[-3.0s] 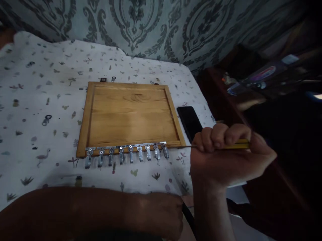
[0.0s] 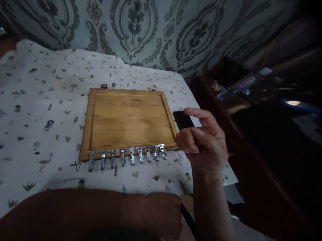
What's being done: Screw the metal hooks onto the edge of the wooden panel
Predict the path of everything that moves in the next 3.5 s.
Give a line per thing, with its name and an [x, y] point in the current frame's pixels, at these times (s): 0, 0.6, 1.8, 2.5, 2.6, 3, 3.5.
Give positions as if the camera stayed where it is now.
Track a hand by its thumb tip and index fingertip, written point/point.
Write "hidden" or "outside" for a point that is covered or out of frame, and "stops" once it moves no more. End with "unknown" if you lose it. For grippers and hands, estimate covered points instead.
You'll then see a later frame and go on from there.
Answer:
yellow-handled screwdriver: [187, 143] [195, 144] [188, 145] [191, 146] stops
left hand: [169, 224]/[166, 226] [166, 219]/[160, 219] stops
right hand: [194, 125]/[187, 113] [196, 124]/[186, 115] [194, 127]/[184, 119] [201, 123]/[187, 125] [201, 123]/[190, 124] [202, 123]/[192, 124] [201, 123]/[192, 126]

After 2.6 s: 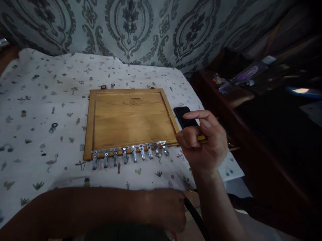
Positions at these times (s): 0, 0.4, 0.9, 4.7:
right hand: [198, 117]/[188, 119] [200, 117]/[190, 118] [199, 117]/[190, 120] [187, 127]/[178, 121]

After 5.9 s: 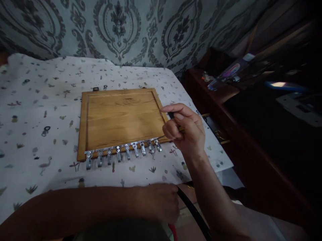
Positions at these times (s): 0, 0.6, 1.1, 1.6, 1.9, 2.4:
yellow-handled screwdriver: [172, 133] [170, 133] [171, 133] [189, 134] [185, 134] [182, 134]
right hand: [173, 112]/[162, 112] [172, 111]/[165, 113] [173, 110]/[166, 113] [204, 111]/[203, 112] [192, 115]/[188, 116] [189, 116]/[185, 117]

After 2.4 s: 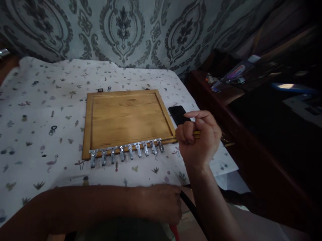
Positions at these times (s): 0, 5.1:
yellow-handled screwdriver: [185, 135] [151, 137]
right hand: [193, 117]/[189, 118] [147, 120]/[132, 125]

